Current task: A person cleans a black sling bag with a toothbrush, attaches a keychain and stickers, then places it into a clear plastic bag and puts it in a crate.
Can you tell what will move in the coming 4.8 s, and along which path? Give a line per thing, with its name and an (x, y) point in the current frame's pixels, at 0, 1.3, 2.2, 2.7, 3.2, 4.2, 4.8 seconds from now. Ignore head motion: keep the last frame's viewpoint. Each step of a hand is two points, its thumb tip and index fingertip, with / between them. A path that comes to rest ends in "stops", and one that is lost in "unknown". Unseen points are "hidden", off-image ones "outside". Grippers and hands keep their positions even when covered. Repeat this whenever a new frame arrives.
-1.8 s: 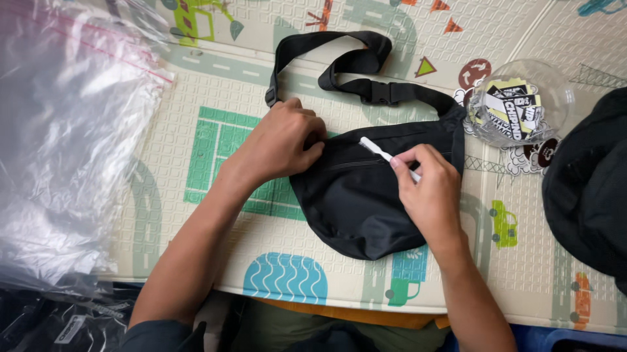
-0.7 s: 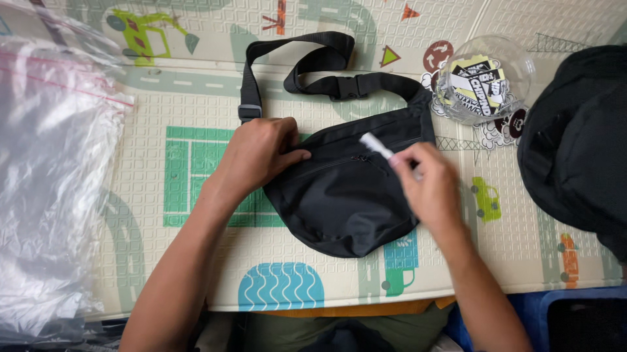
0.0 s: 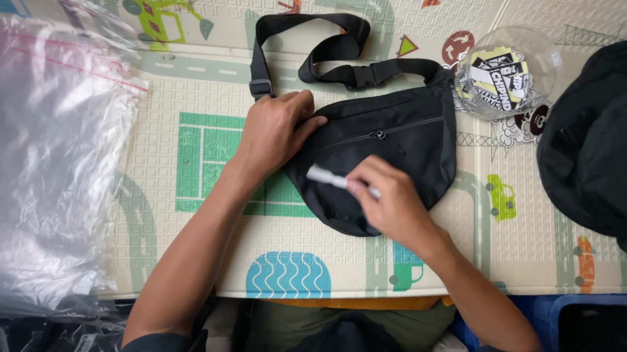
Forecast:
white toothbrush: (345, 183) (430, 143) (419, 207) (413, 199) (375, 218) (480, 120) (380, 124)
left hand: (322, 122)/(307, 117) (333, 158)/(318, 134) (342, 224)/(338, 126) (352, 177)/(339, 125) (329, 169)/(331, 130) (327, 185)/(345, 151) (337, 172)/(349, 140)
right hand: (349, 183)/(348, 184) (436, 148)/(436, 150) (421, 212)/(420, 210) (415, 203)/(414, 202) (384, 220)/(377, 221) (485, 129)/(486, 125) (383, 133)/(387, 131)

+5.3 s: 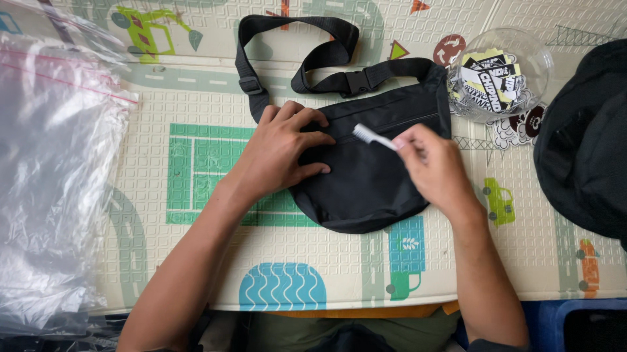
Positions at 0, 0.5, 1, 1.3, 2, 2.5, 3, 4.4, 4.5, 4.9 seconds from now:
black sling bag: (364, 158) (360, 159) (311, 157) (323, 158) (311, 144) (301, 141) (295, 134) (253, 91) (259, 95) (298, 129)
white toothbrush: (388, 144) (401, 127) (394, 155) (365, 204) (407, 171) (402, 146) (436, 109) stops
left hand: (327, 173)/(328, 145) (316, 165)/(316, 149) (248, 133)/(260, 118) (313, 154)/(307, 112) (369, 202)/(358, 195) (347, 177)/(345, 185) (327, 158)/(311, 154) (189, 73)/outside (197, 74)/(199, 15) (237, 153)/(256, 84)
right hand: (397, 142)/(395, 144) (406, 131)/(410, 131) (403, 150)/(399, 150) (373, 200)/(369, 203) (413, 161)/(410, 169) (412, 139)/(410, 141) (450, 107)/(447, 108) (354, 161)/(348, 134) (354, 161)/(348, 134) (381, 137)/(361, 124)

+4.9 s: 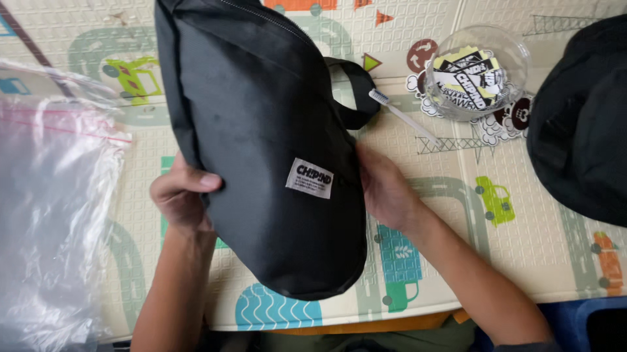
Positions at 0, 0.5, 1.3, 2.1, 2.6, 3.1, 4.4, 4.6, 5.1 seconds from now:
black sling bag: (269, 152) (283, 167) (274, 172) (271, 168) (271, 164) (271, 165) (264, 169) stops
silver ball-chain keychain: hidden hidden hidden hidden hidden (519, 4) (373, 137) (372, 137) (365, 144)
left hand: (207, 182)/(222, 116) (221, 116)/(191, 77) (388, 153)/(373, 158) (359, 125)/(364, 135) (359, 125)/(368, 129) (360, 126)/(360, 132) (350, 119)/(351, 124) stops
right hand: (355, 149)/(337, 139) (378, 133)/(368, 145) (380, 127)/(388, 143) (400, 125)/(414, 136) (449, 68)/(450, 64) (537, 10)/(544, 12) (375, 136)/(375, 137) (373, 137)/(374, 139) (362, 145)/(365, 147)

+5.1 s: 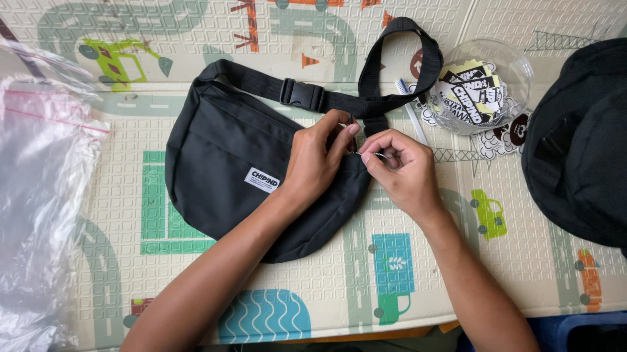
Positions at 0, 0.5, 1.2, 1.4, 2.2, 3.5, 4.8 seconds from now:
silver ball-chain keychain: (366, 153) (369, 152) (370, 158) (371, 158) (368, 167) (355, 167) (380, 154)
left hand: (355, 126)/(355, 127) (358, 149)/(360, 133) (347, 157)/(361, 134) (346, 160)/(360, 135) (338, 170)/(341, 162) (344, 166)/(345, 158) (375, 159)/(372, 157)
right hand: (363, 154)/(367, 155) (367, 154)/(368, 154) (366, 160)/(364, 158) (365, 159)/(363, 155) (361, 169)/(359, 167) (357, 165)/(358, 165) (386, 144)/(384, 143)

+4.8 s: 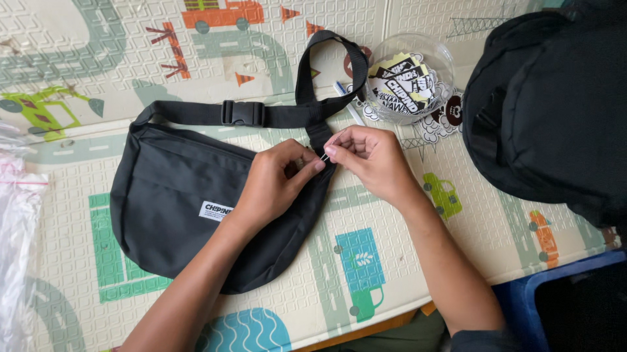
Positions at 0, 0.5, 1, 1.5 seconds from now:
silver ball-chain keychain: (324, 157) (329, 156) (333, 151) (337, 157)
left hand: (320, 162)/(318, 162) (326, 165)/(328, 161) (326, 157)/(330, 161) (332, 166)/(334, 167)
right hand: (328, 147)/(326, 146) (332, 149)/(330, 146) (369, 126)/(362, 124) (439, 129)/(452, 88)

